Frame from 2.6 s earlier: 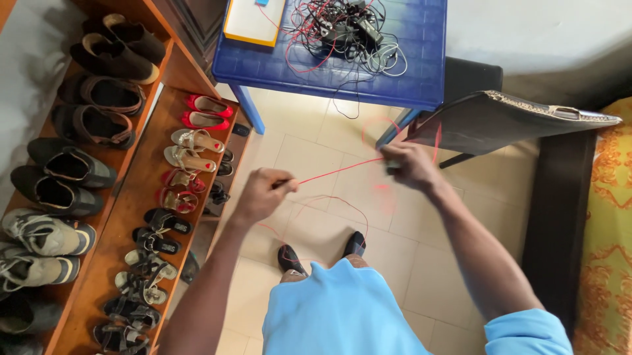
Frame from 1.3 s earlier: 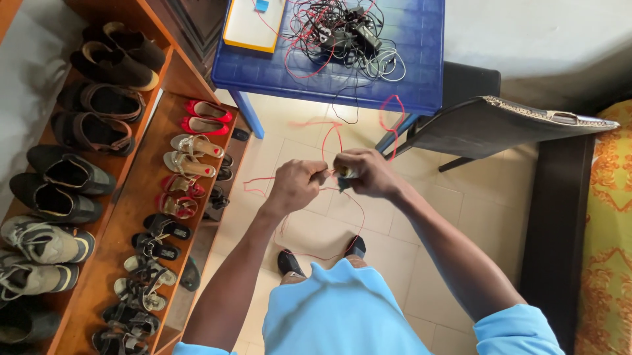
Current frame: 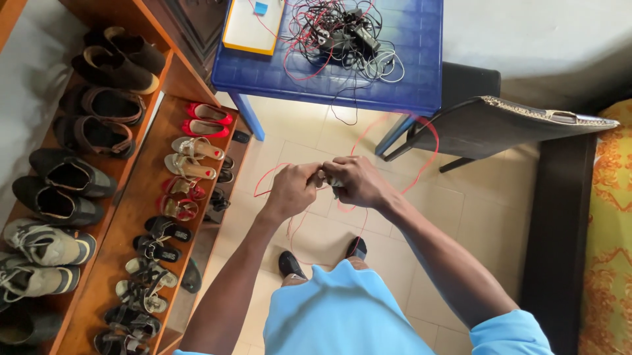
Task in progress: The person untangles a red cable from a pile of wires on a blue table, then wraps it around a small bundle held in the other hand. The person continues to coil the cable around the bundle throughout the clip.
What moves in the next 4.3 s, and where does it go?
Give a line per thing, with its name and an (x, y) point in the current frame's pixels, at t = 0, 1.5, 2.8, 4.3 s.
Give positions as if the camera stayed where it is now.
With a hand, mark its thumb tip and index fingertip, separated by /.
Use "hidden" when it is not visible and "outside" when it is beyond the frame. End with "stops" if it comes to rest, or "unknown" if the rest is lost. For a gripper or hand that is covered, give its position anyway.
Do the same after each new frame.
thin red cable: (322, 179) (307, 170) (301, 172) (309, 168)
crumpled yellow and dark patterned cloth: (333, 179) (389, 163) (403, 170) (380, 167)
left hand: (318, 173)/(320, 176) (279, 150)/(289, 165) (274, 180)/(267, 196) (290, 165)/(290, 175)
right hand: (342, 188)/(330, 175) (393, 167)/(382, 152) (400, 167)/(399, 163) (376, 175)/(370, 163)

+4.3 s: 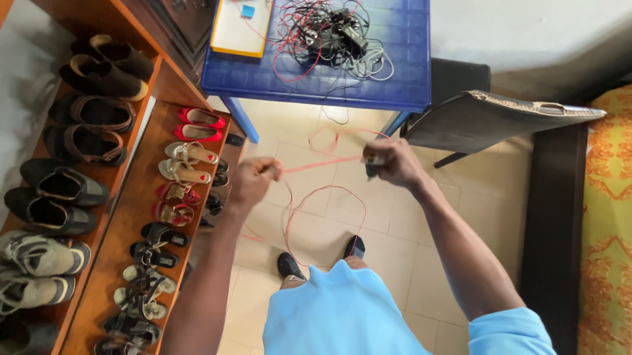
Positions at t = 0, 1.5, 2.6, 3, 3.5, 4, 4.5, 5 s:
thin red cable: (301, 168) (316, 166) (319, 174) (323, 174) (316, 160) (320, 174) (320, 175) (315, 188)
crumpled yellow and dark patterned cloth: (372, 163) (397, 139) (354, 204) (349, 196) (342, 198) (356, 208) (354, 205) (348, 195)
left hand: (282, 166)/(282, 176) (306, 165)/(311, 174) (311, 156)/(310, 159) (321, 162)/(325, 161) (304, 153)/(303, 157) (305, 163)/(304, 164) (305, 168)/(305, 169) (300, 186)/(311, 183)
right hand: (369, 171)/(362, 160) (404, 123)/(401, 123) (328, 181)/(338, 185) (324, 174)/(318, 172) (322, 176)/(322, 174) (330, 187)/(327, 185) (331, 190)/(329, 186) (348, 191)/(325, 181)

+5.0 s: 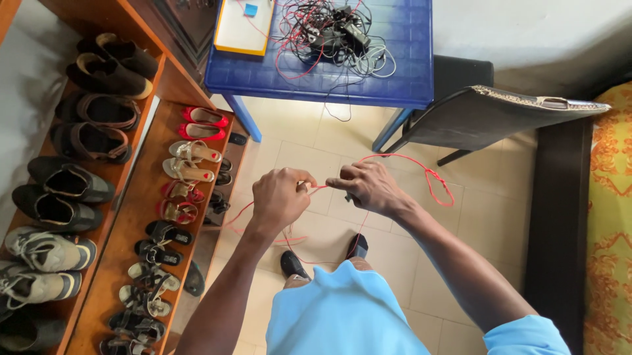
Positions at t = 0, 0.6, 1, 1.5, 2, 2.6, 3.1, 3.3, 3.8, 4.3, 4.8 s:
thin red cable: (318, 188) (317, 184) (317, 188) (319, 183) (317, 213) (310, 217) (307, 189) (295, 238) (325, 184) (291, 172) (309, 238)
crumpled yellow and dark patterned cloth: (352, 195) (350, 202) (351, 208) (351, 181) (335, 182) (320, 179) (318, 194) (319, 193) (355, 181) (395, 168) (342, 182)
left hand: (303, 187)/(314, 183) (302, 181)/(310, 179) (303, 185)/(311, 184) (308, 180)/(305, 182) (324, 191)/(333, 191) (316, 183)/(322, 184) (315, 182)/(313, 179) (311, 178)/(307, 177) (317, 185)/(310, 191) (280, 169)/(271, 175) (337, 166)/(333, 172)
right hand: (352, 191)/(327, 182) (344, 192)/(326, 178) (338, 198)/(324, 185) (344, 172)/(338, 160) (340, 194)/(323, 150) (330, 184)/(323, 143) (332, 192)/(313, 171) (330, 191)/(313, 176) (364, 182)/(351, 168) (400, 170)/(391, 154) (357, 182)/(343, 170)

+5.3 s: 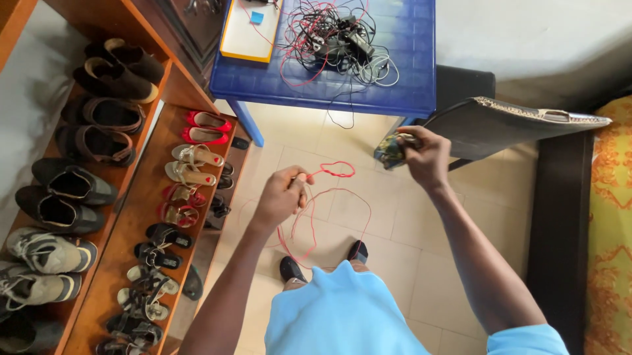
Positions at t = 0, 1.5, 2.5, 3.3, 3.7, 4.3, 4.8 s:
thin red cable: (309, 187) (318, 196) (338, 183) (337, 185) (344, 203) (336, 185) (335, 192)
crumpled yellow and dark patterned cloth: (392, 150) (426, 127) (371, 185) (363, 197) (371, 216) (360, 199) (364, 209)
left hand: (305, 175)/(312, 185) (317, 185)/(308, 196) (337, 182)/(329, 189) (331, 182)/(325, 190) (335, 194)/(330, 198) (340, 185)/(328, 197) (339, 192)/(332, 194)
right hand: (403, 146)/(394, 132) (427, 124)/(428, 113) (353, 170)/(357, 171) (358, 173)/(355, 177) (366, 189)/(357, 193) (353, 179)/(349, 176) (363, 191)/(353, 188)

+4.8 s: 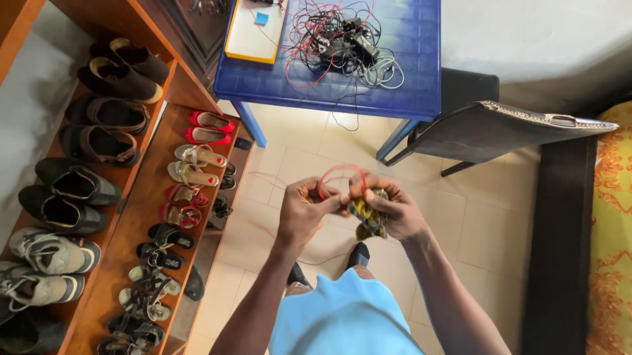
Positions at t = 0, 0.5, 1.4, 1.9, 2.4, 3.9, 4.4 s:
thin red cable: (341, 197) (338, 195) (342, 196) (350, 208) (339, 187) (324, 194) (334, 171)
crumpled yellow and dark patterned cloth: (369, 215) (367, 206) (371, 201) (375, 195) (369, 201) (437, 138) (350, 174)
left hand: (344, 197)/(338, 199) (334, 187)/(329, 190) (344, 196)/(345, 190) (345, 199)/(357, 192) (332, 183)/(334, 175) (317, 198)/(322, 202) (328, 169)/(332, 168)
right hand: (369, 197)/(359, 194) (359, 186)/(357, 186) (360, 183)/(356, 183) (364, 171)/(367, 168) (351, 185)/(356, 180) (445, 101)/(440, 102) (364, 174)/(369, 155)

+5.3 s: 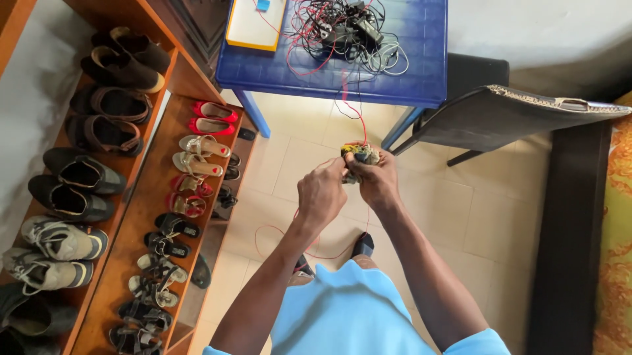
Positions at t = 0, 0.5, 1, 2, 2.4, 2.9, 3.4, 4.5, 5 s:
thin red cable: (346, 176) (364, 194) (339, 195) (347, 182) (337, 181) (345, 190) (349, 186) (323, 164) (341, 163)
crumpled yellow and dark patterned cloth: (358, 159) (415, 125) (357, 168) (408, 123) (365, 128) (359, 145) (389, 116) (399, 129) (388, 139)
left hand: (343, 171)/(342, 172) (357, 191)/(357, 198) (341, 173)/(343, 177) (339, 188)/(347, 187) (343, 143)/(350, 148) (345, 166)/(349, 166) (359, 180)/(359, 181) (321, 151)/(326, 163) (344, 157)/(344, 171)
right hand: (349, 155)/(348, 148) (422, 111)/(416, 111) (351, 164)/(343, 158) (401, 112)/(406, 111) (363, 135)/(365, 117) (359, 144)/(353, 138) (390, 106)/(381, 105) (401, 128)/(397, 110) (376, 136)/(383, 123)

